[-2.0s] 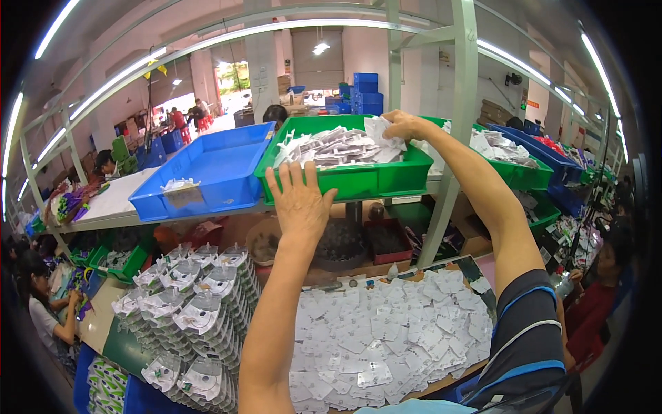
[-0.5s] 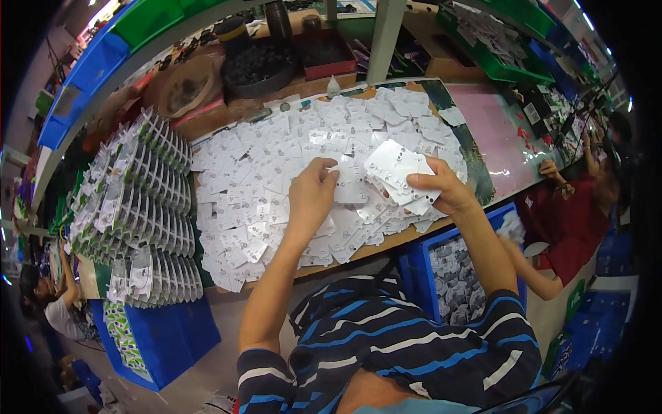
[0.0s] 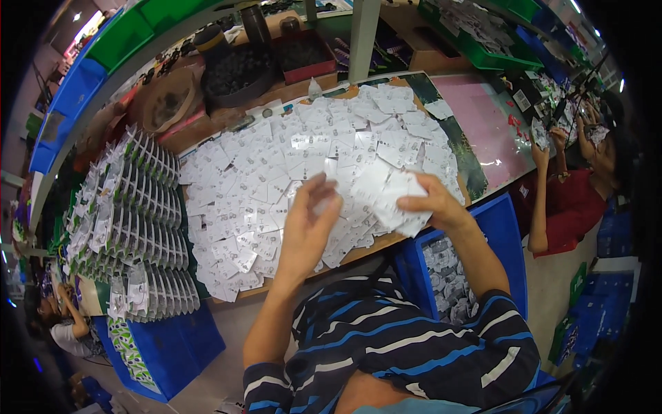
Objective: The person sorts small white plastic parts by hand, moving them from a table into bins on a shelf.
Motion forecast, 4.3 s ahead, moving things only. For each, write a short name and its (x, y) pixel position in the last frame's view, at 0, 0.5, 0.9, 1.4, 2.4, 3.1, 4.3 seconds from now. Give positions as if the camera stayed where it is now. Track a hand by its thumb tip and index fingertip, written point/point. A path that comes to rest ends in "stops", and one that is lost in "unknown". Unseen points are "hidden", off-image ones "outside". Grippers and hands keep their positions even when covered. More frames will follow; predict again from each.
bunch of white plastic cards: (391, 197) (360, 248) (341, 255) (368, 255) (357, 204) hidden hidden
white plastic card: hidden (318, 260) (311, 270) (296, 235) (321, 262) (327, 262) hidden
left hand: (339, 204)/(334, 187) (313, 262)/(319, 246) (308, 272)/(310, 256) (289, 251)/(286, 231) (313, 274)/(322, 259) (322, 264)/(330, 257) (327, 281)/(331, 270)
right hand: (401, 207)/(384, 188) (364, 243)/(352, 230) (343, 242)/(335, 233) (358, 244)/(350, 237) (367, 196)/(362, 185) (343, 215)/(333, 201) (280, 129)/(278, 111)

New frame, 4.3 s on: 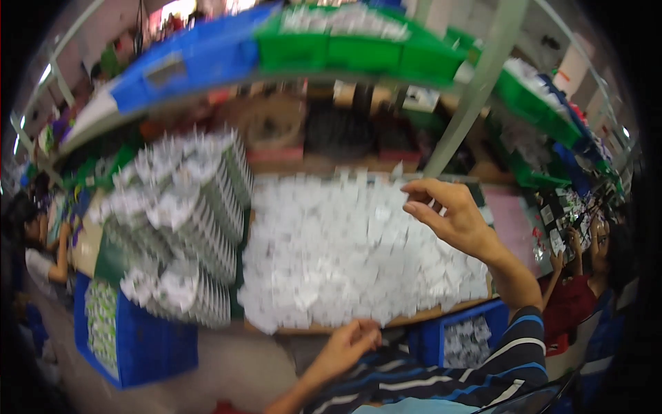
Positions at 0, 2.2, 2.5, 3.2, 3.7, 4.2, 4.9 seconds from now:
bunch of white plastic cards: hidden (351, 14) (398, 1) (395, 274) (410, 308) (416, 315) (403, 318)
white plastic card: hidden hidden hidden hidden (413, 259) (459, 211) hidden
left hand: (373, 334)/(377, 326) (361, 323)/(364, 309) (367, 261)/(372, 247) (370, 257)/(383, 249) (396, 288)/(404, 279) (413, 302)/(425, 296) (406, 305)/(411, 303)
right hand: (408, 204)/(407, 189) outside/(356, 3) outside (396, 251)/(399, 235) (428, 253)/(426, 255) (466, 228)/(466, 218) (419, 304)/(420, 281)

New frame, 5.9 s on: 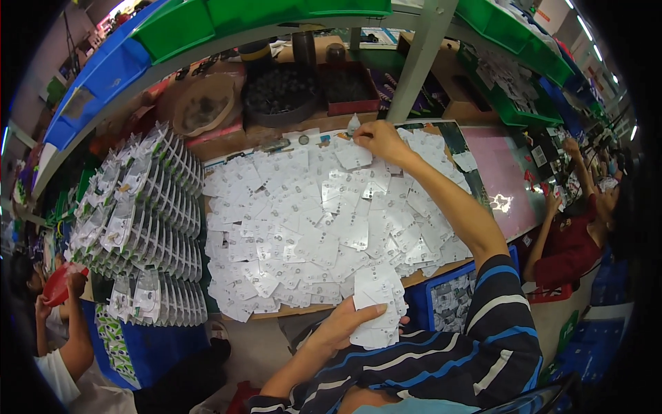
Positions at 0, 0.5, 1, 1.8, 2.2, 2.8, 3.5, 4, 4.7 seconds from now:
bunch of white plastic cards: (378, 305) (369, 295) (381, 301) (376, 297) (372, 297) (374, 301) (387, 314) (397, 328) (405, 334)
white plastic card: hidden hidden (389, 253) (402, 163) (390, 158) (390, 158) hidden hidden hidden
white plastic card: hidden hidden hidden hidden hidden hidden hidden (443, 226) (451, 190)
left hand: (386, 307)/(396, 294) (378, 296)/(387, 281) (388, 290)/(394, 273) (380, 296)/(387, 277) (376, 296)/(386, 280) (384, 293)/(389, 274) (393, 313)/(401, 297) (405, 319)/(413, 305) (403, 331)/(417, 314)
right hand: (358, 140)/(357, 136) (376, 249)/(366, 238) (399, 242)/(397, 239) (416, 177)/(410, 170) (397, 183)/(395, 169) (409, 243)/(401, 227) (420, 202)/(413, 186) (455, 222)/(449, 211) (464, 183)/(466, 173)

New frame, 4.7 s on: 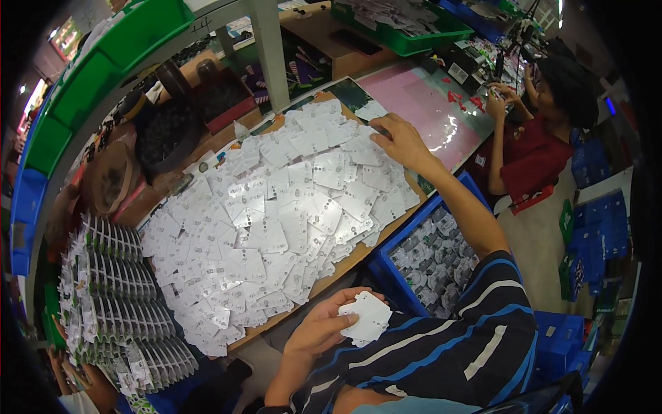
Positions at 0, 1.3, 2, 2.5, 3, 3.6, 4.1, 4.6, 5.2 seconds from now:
bunch of white plastic cards: (365, 318) (357, 296) (347, 284) (356, 258) hidden hidden hidden hidden hidden
left hand: (360, 317)/(372, 291) (342, 278)/(350, 263) (339, 285)/(339, 262) (357, 278)/(356, 264) (361, 290)/(365, 276) (354, 289)/(361, 276) (320, 277)/(323, 264) (299, 278)/(301, 266) (301, 284)/(306, 272)
right hand: (375, 135)/(374, 124) (372, 241)/(361, 232) (363, 262)/(354, 244) (376, 243)/(369, 228) (373, 170)/(371, 163) (293, 179)/(289, 168) (74, 66)/(115, 36) (99, 69)/(104, 52) (104, 72)/(103, 52)

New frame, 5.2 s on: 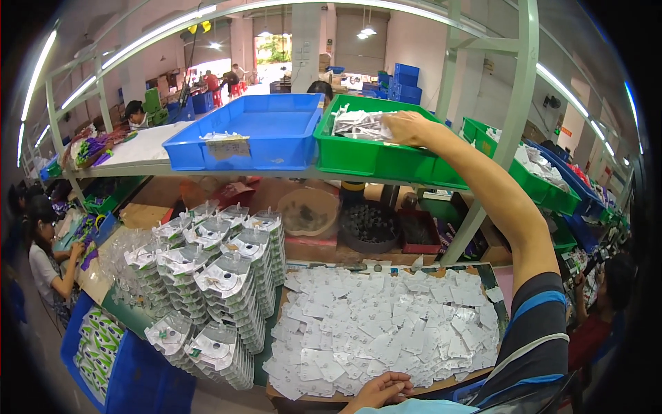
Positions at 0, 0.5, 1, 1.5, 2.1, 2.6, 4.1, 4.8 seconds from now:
bunch of white plastic cards: (370, 126) (364, 127) (419, 95) (424, 277) (425, 360) (433, 364) (429, 376) (429, 380)
left hand: (402, 384)/(405, 378) (396, 381)/(400, 373) (401, 376)/(404, 368) (397, 327)/(398, 291) (413, 366)/(405, 348) (426, 368)/(415, 352) (427, 379)/(421, 363) (433, 381)/(426, 363)
right hand: (385, 151)/(382, 132) (378, 136)/(369, 129) (425, 104)/(423, 89) (449, 276)/(431, 263) (433, 352)/(433, 336) (459, 339)/(452, 344) (478, 356)/(477, 343) (468, 356)/(467, 352)

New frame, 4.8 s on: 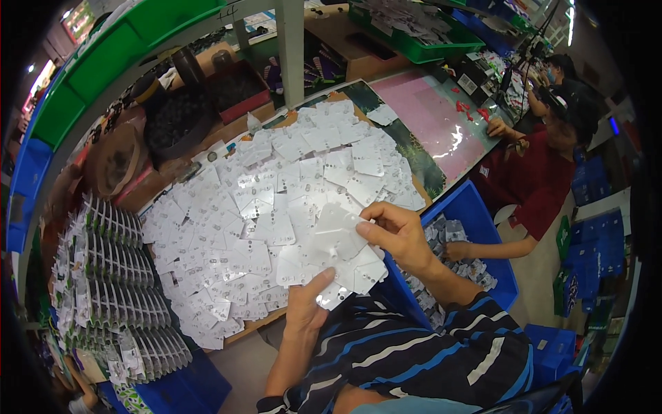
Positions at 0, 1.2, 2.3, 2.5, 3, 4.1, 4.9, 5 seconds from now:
bunch of white plastic cards: (331, 269) (330, 271) (318, 268) (316, 265) (307, 259) (316, 263) (306, 262) (307, 263)
white plastic card: (339, 231) (358, 152) hidden hidden hidden hidden hidden hidden
left hand: (334, 273)/(319, 246) (332, 281)/(317, 251) (326, 274)/(308, 251) (322, 271)/(305, 250) (318, 266)/(302, 244) (314, 267)/(303, 247) (313, 268)/(296, 248) (313, 267)/(295, 247)
right hand: (361, 231)/(357, 224) (378, 153)/(372, 146) (360, 259)/(355, 236) (354, 251)/(351, 233) (350, 243)/(353, 230) (363, 138)/(362, 146) (342, 243)/(332, 221) (339, 252)/(330, 227)

